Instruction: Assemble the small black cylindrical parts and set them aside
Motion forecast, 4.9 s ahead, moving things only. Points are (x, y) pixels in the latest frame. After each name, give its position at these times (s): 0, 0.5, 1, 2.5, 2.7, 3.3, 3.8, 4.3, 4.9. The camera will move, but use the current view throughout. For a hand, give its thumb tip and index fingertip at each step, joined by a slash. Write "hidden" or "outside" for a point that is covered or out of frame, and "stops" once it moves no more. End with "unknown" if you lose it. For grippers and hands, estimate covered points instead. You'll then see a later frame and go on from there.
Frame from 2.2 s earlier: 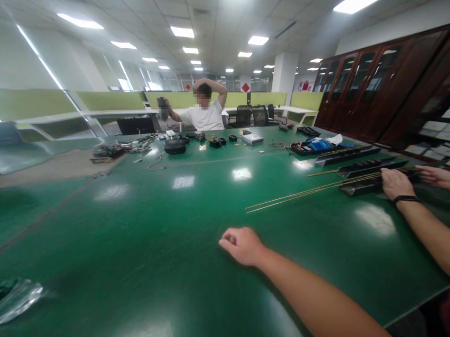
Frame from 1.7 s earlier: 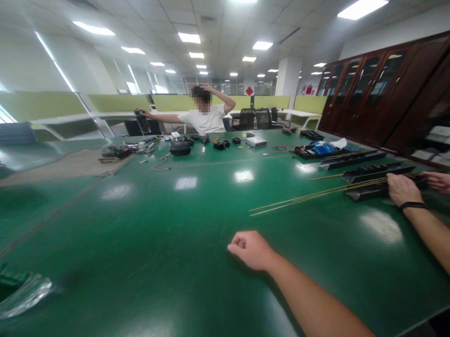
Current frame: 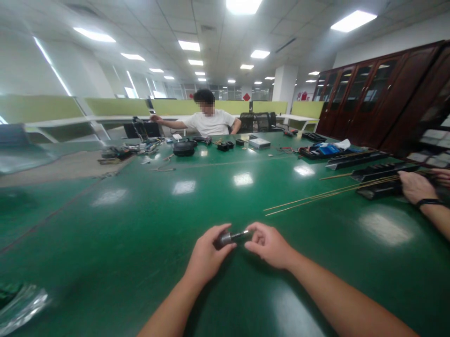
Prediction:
small black and silver cylindrical part with shaft: (227, 239) (229, 240) (235, 244) (227, 238) (227, 238) (230, 237) (234, 243) stops
left hand: (232, 244)/(232, 228) (234, 245)/(232, 235) (239, 250)/(238, 239) (233, 242)/(233, 231) (232, 242)/(233, 233) (237, 242)/(237, 231) (239, 249)/(237, 239) stops
right hand: (247, 246)/(245, 235) (245, 247)/(241, 231) (249, 253)/(242, 235) (248, 251)/(242, 234) (248, 251)/(242, 235) (248, 250)/(242, 235) (248, 249)/(242, 236) (248, 249)/(245, 246) (248, 248)/(246, 243)

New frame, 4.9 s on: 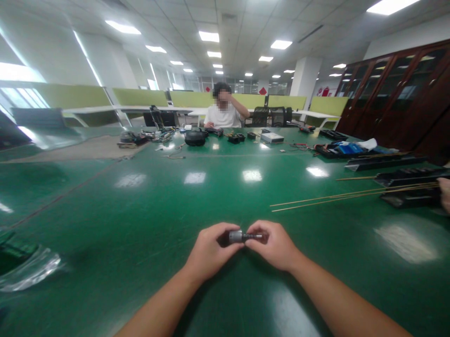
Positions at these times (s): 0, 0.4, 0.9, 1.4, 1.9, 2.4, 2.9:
small black and silver cylindrical part with shaft: (237, 237) (235, 234) (233, 231) (232, 232) stops
left hand: (241, 243)/(240, 232) (239, 241)/(238, 229) (237, 239)/(236, 227) (236, 238)/(235, 226) stops
right hand: (248, 242)/(247, 236) (248, 238)/(248, 234) (249, 236)/(249, 232) (250, 236)/(250, 232) (251, 234)/(252, 231) stops

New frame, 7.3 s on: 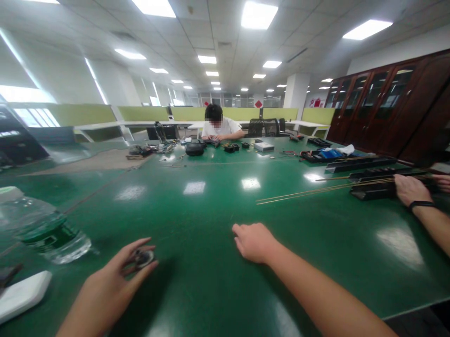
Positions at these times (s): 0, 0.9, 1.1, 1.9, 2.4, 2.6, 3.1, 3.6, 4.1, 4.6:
right hand: (236, 239)/(236, 233) (244, 240)/(241, 234) (243, 238)/(238, 229) (243, 237)/(237, 227) (242, 236)/(238, 232) (242, 236)/(238, 232) (243, 234)/(240, 231) (244, 233)/(242, 230) stops

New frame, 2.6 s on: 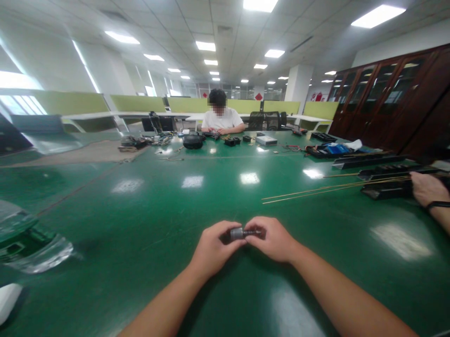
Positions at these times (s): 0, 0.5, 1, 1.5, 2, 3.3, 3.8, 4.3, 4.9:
right hand: (248, 239)/(244, 235) (250, 237)/(246, 234) (250, 236)/(248, 233) (250, 236)/(248, 233) (252, 234)/(250, 230) (253, 228)/(252, 224) (250, 231)/(248, 227) (247, 236)/(247, 233) (245, 241)/(246, 237)

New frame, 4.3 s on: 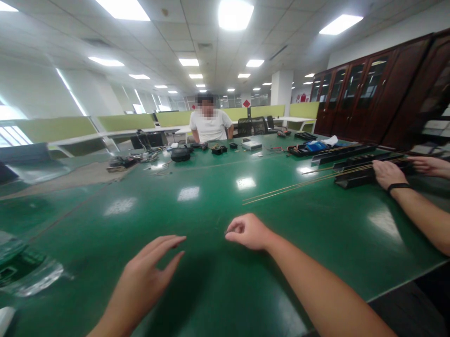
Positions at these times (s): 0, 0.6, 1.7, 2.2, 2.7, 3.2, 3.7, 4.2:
small black and silver cylindrical part with shaft: hidden hidden hidden hidden (146, 253) (225, 236) (224, 234) (225, 228)
left hand: (192, 255)/(194, 239) (214, 242)/(220, 233) unknown
right hand: (226, 238)/(228, 235) (223, 241)/(226, 239) (226, 246)/(228, 242) (227, 247)/(228, 241) (228, 245)/(228, 240) (239, 242)/(236, 238) (228, 247)/(235, 236) (227, 241)/(232, 235)

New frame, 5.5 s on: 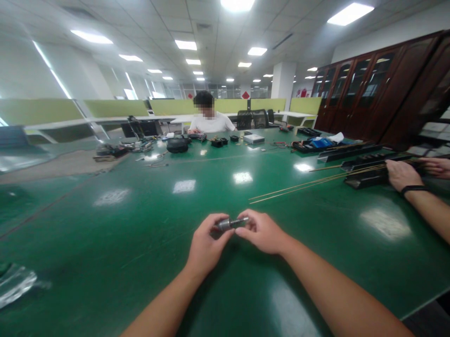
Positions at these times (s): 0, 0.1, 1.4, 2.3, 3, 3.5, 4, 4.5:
right hand: (237, 233)/(238, 223) (238, 231)/(238, 220) (239, 230)/(235, 227) (240, 229)/(238, 225) (240, 226)/(239, 224) (241, 225)/(240, 224) (243, 223)/(242, 222) (244, 222)/(244, 221)

